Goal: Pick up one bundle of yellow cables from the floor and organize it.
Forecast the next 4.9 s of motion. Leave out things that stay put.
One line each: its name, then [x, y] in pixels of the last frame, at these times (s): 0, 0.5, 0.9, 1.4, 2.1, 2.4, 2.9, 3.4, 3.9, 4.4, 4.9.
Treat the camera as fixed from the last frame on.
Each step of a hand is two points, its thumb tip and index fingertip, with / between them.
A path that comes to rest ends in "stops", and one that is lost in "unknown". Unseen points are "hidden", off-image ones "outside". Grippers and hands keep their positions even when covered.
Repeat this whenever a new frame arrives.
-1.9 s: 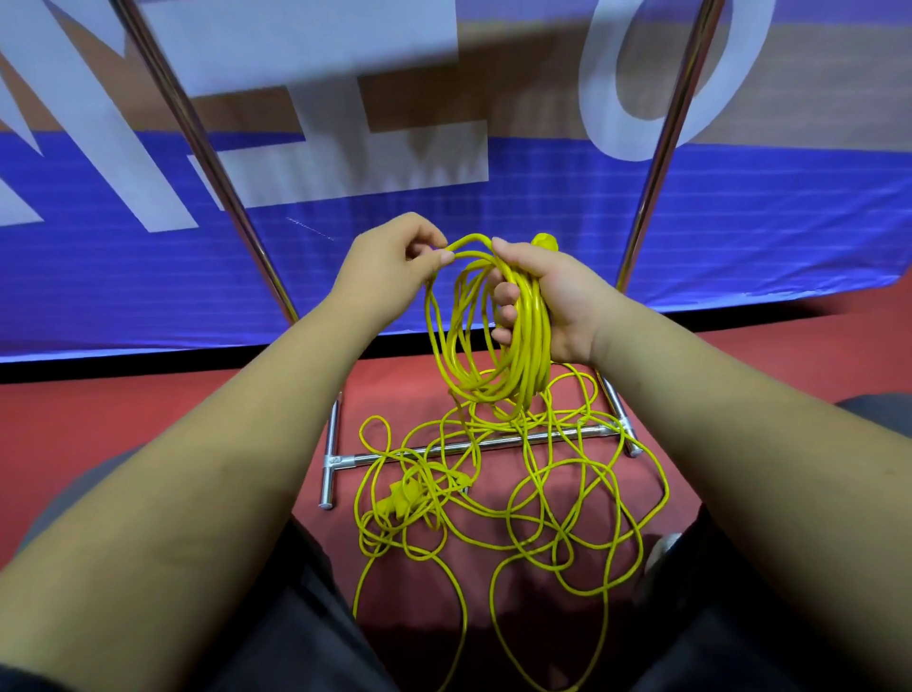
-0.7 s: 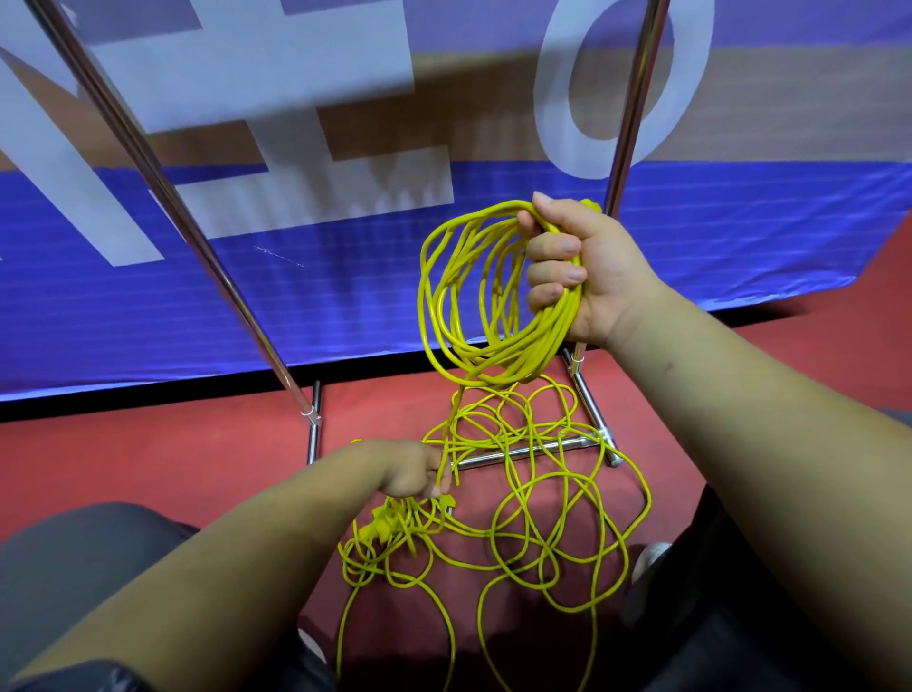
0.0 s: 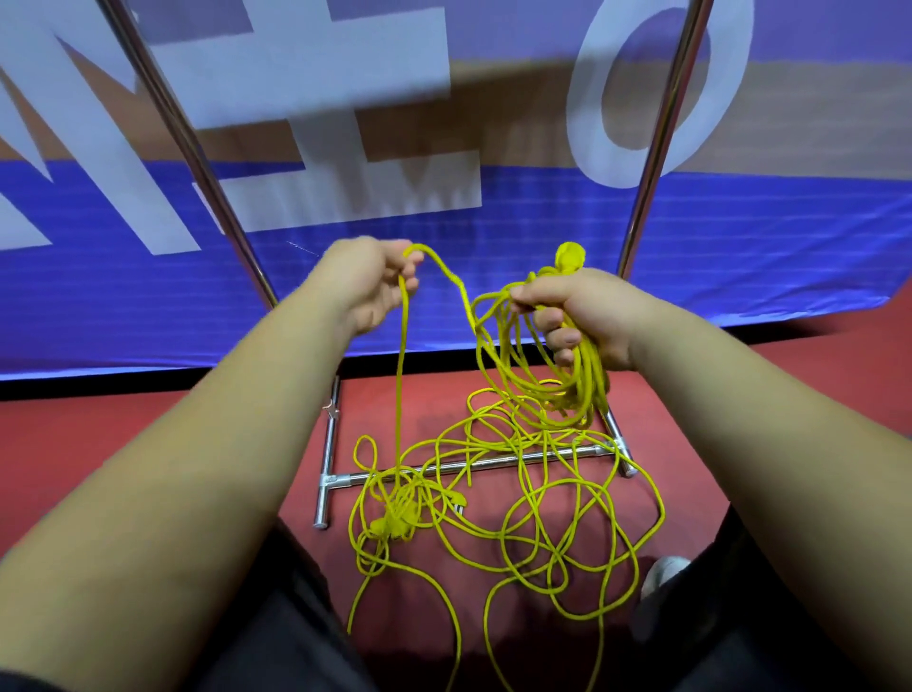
yellow extension cable with socket block: [549, 354] [525, 345] [515, 368] [508, 384] [513, 386] [477, 372] [491, 359] [476, 370] [495, 355] [491, 363] [489, 366]
left hand: [401, 268]/[413, 253] [411, 299]/[428, 278] [373, 285]/[398, 276] [393, 301]/[395, 289] [402, 325]/[425, 329] [424, 305]/[433, 311] [462, 310]/[428, 320] [439, 314]/[408, 321] [457, 366]/[458, 366] [473, 330]/[448, 308] [445, 366]/[453, 347]
right hand: [512, 291]/[517, 308] [497, 273]/[505, 293] [489, 304]/[494, 321] [469, 366]/[507, 366] [483, 346]/[482, 350] [461, 334]/[456, 338] [469, 316]/[458, 316] [449, 322]/[446, 326] [480, 295]/[473, 303] [471, 304]/[473, 314] [476, 311]/[477, 317]

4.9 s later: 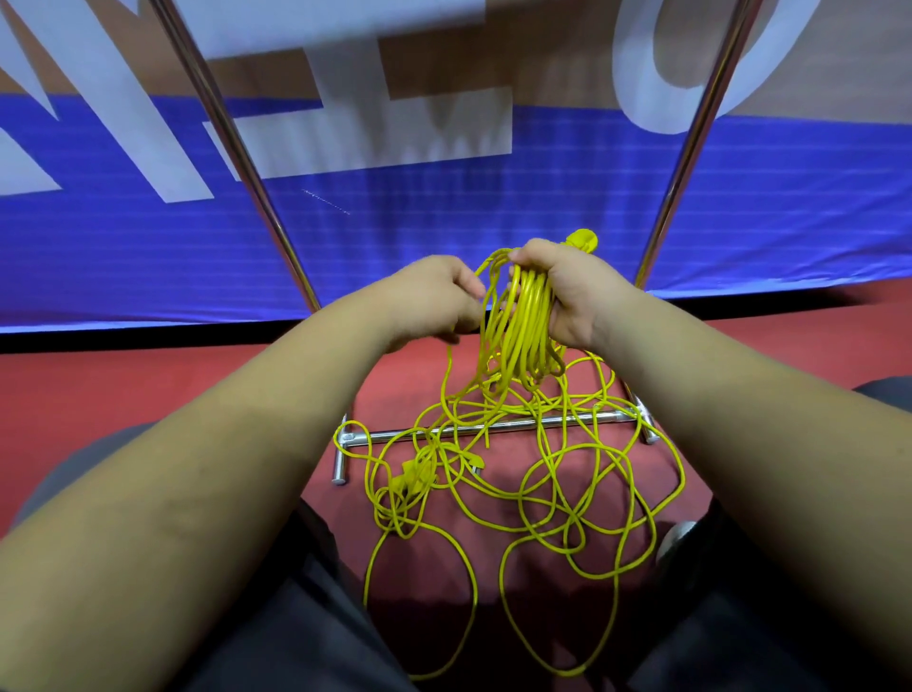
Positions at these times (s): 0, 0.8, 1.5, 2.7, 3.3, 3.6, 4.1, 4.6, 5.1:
yellow extension cable with socket block: [522, 322] [542, 311] [530, 325] [514, 335] [514, 329] [523, 315] [548, 264] [550, 277] [579, 339]
left hand: [475, 322]/[483, 302] [464, 359]/[467, 354] [452, 267]/[470, 231] [459, 287]/[469, 263] [462, 274]/[443, 279] [456, 364]/[481, 354] [419, 419]/[436, 429] [417, 272]/[415, 277] [452, 187]/[492, 185]
right hand: [509, 263]/[511, 269] [536, 227]/[534, 249] [522, 222]/[513, 272] [508, 269]/[499, 280] [510, 263]/[526, 266] [536, 241]/[524, 246] [606, 176]/[586, 177] [599, 197]/[579, 204] [551, 281]/[539, 293]

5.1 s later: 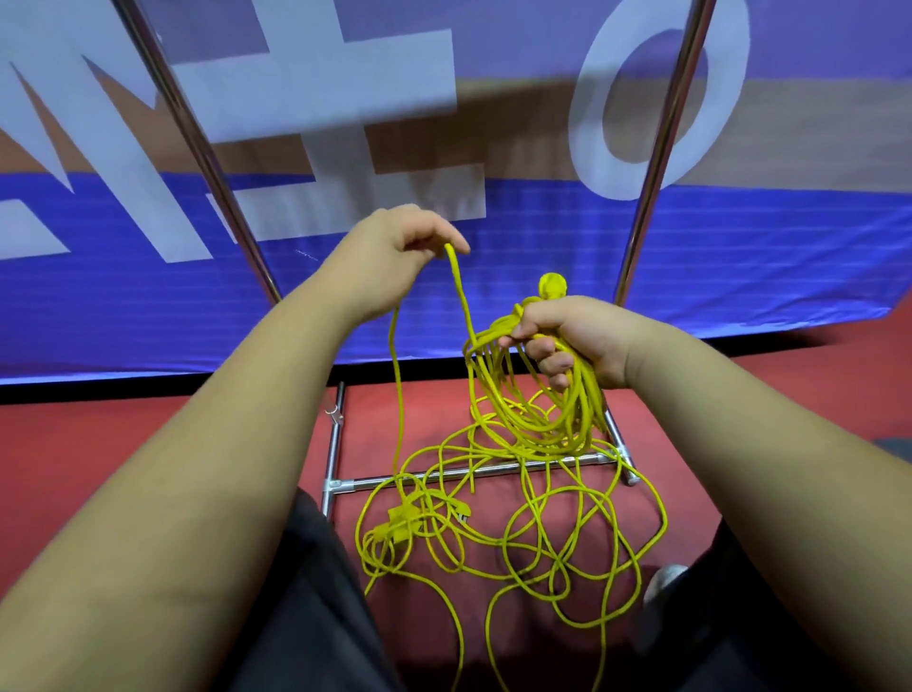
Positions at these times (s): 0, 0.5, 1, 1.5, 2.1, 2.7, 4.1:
yellow extension cable with socket block: [542, 388] [527, 396] [550, 413] [524, 398] [486, 381] [491, 381] [509, 390]
left hand: [424, 255]/[459, 254] [403, 278]/[401, 294] [395, 309]/[399, 331] [425, 264]/[437, 285] [426, 295]/[424, 319] [445, 355]/[446, 303] [475, 358]/[461, 339]
right hand: [515, 336]/[504, 346] [482, 364]/[509, 370] [494, 367]/[522, 378] [482, 372]/[504, 372] [465, 349]/[461, 354] [459, 332]/[477, 342] [493, 341]/[480, 345]

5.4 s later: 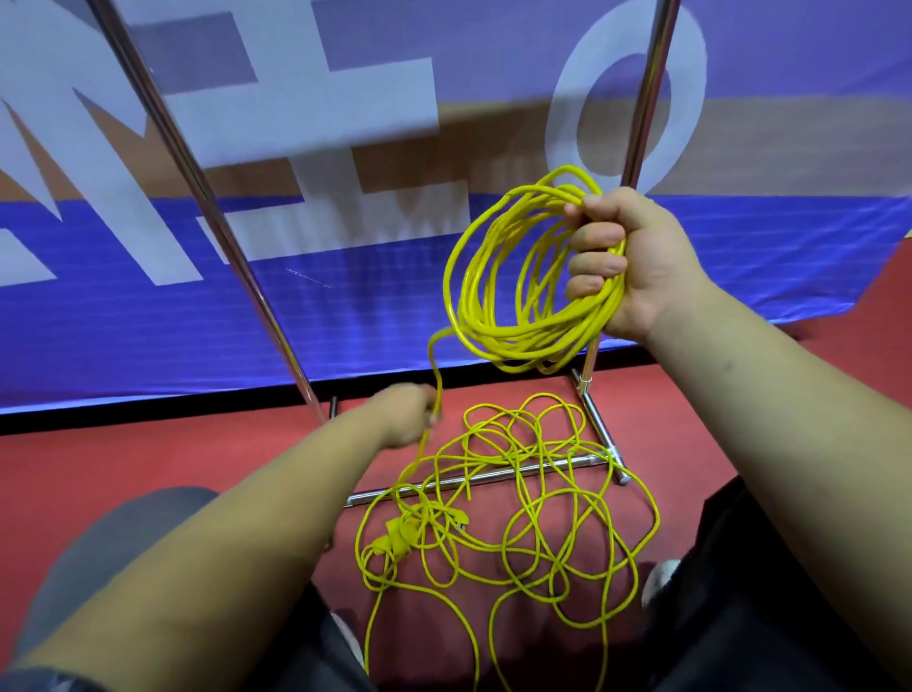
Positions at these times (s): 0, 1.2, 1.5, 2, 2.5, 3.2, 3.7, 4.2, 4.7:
yellow extension cable with socket block: [527, 278] [529, 407] [523, 413] [530, 403] [495, 383] [504, 377] [511, 362] [516, 373] [504, 382]
left hand: [430, 415]/[430, 422] [335, 335]/[341, 341] [349, 340]/[352, 345] [430, 370]/[433, 367] [454, 328]/[459, 320] [456, 413]/[440, 376] [469, 371]/[456, 372] [471, 330]/[464, 335] [479, 312]/[477, 322]
right hand: [579, 205]/[573, 213] [493, 372]/[503, 387] [491, 383]/[505, 397] [479, 355]/[494, 361] [476, 340]/[469, 340] [485, 322]/[481, 333] [499, 304]/[488, 311] [489, 322]/[483, 326] [484, 328]/[472, 338]

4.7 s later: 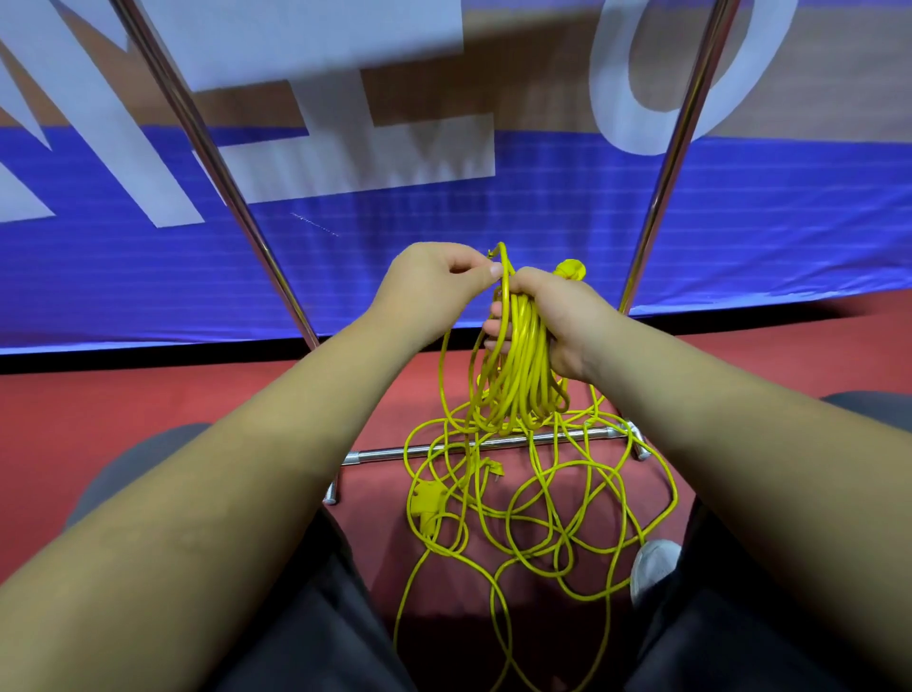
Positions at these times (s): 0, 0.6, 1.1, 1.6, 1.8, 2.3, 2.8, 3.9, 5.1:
yellow extension cable with socket block: [522, 351] [516, 334] [503, 344] [506, 361] [507, 364] [520, 328] [558, 267] [565, 298] [548, 317]
yellow cable with plug: [550, 511] [550, 511] [550, 511] [550, 511] [550, 511] [550, 511] [550, 511] [515, 479] [521, 485]
left hand: [498, 269]/[495, 280] [483, 317]/[475, 308] [425, 321]/[433, 312] [461, 317]/[474, 267] [480, 333]/[490, 289] [486, 290]/[457, 290] [497, 402]/[502, 408] [439, 207]/[450, 214] [457, 353]/[460, 349]
right hand: [503, 288]/[489, 299] [499, 263]/[498, 276] [484, 263]/[485, 287] [475, 294]/[488, 308] [477, 292]/[480, 310] [509, 264]/[506, 269] [586, 169]/[583, 178] [528, 230]/[548, 253] [535, 267]/[528, 268]

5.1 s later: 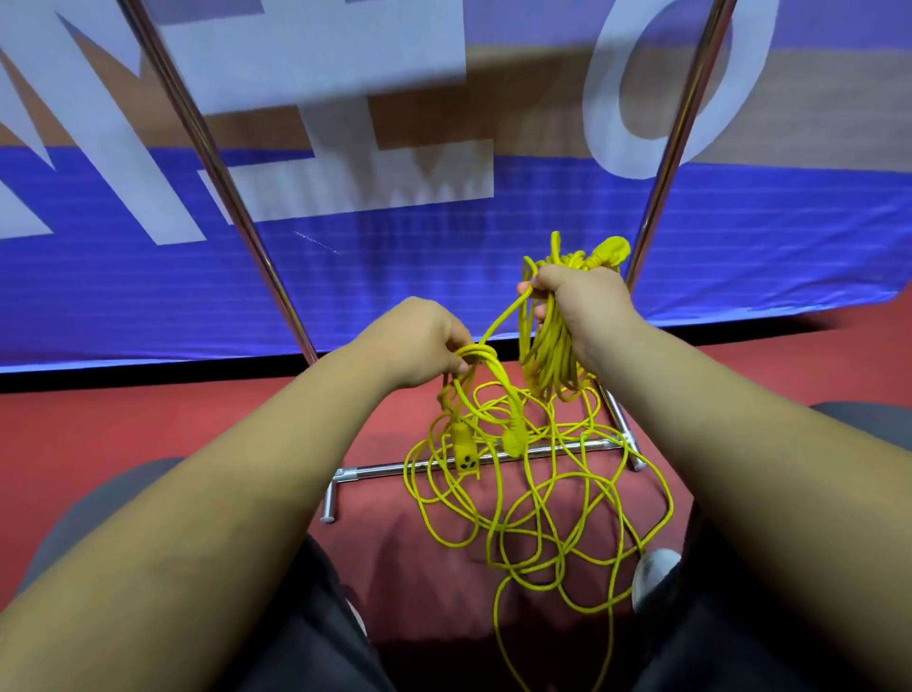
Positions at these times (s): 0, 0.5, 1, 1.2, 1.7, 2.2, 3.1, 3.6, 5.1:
yellow extension cable with socket block: [553, 331] [573, 332] [520, 364] [522, 358] [530, 355] [553, 334] [564, 319] [532, 294] [529, 282]
yellow cable with plug: [536, 494] [544, 488] [556, 497] [557, 495] [548, 492] [544, 483] [544, 485] [538, 485] [537, 491]
left hand: [465, 367]/[468, 363] [433, 299]/[454, 291] [473, 306]/[472, 291] [485, 306]/[480, 295] [431, 279]/[436, 279] [422, 269]/[402, 297] [431, 383]/[419, 361] [489, 356]/[480, 355] [442, 355]/[453, 362]
right hand: [539, 284]/[533, 285] [564, 277]/[556, 284] [475, 307]/[470, 319] [477, 306]/[477, 316] [500, 304]/[504, 312] [526, 291]/[530, 300] [549, 277]/[550, 287] [533, 254]/[529, 265] [531, 230]/[524, 234]

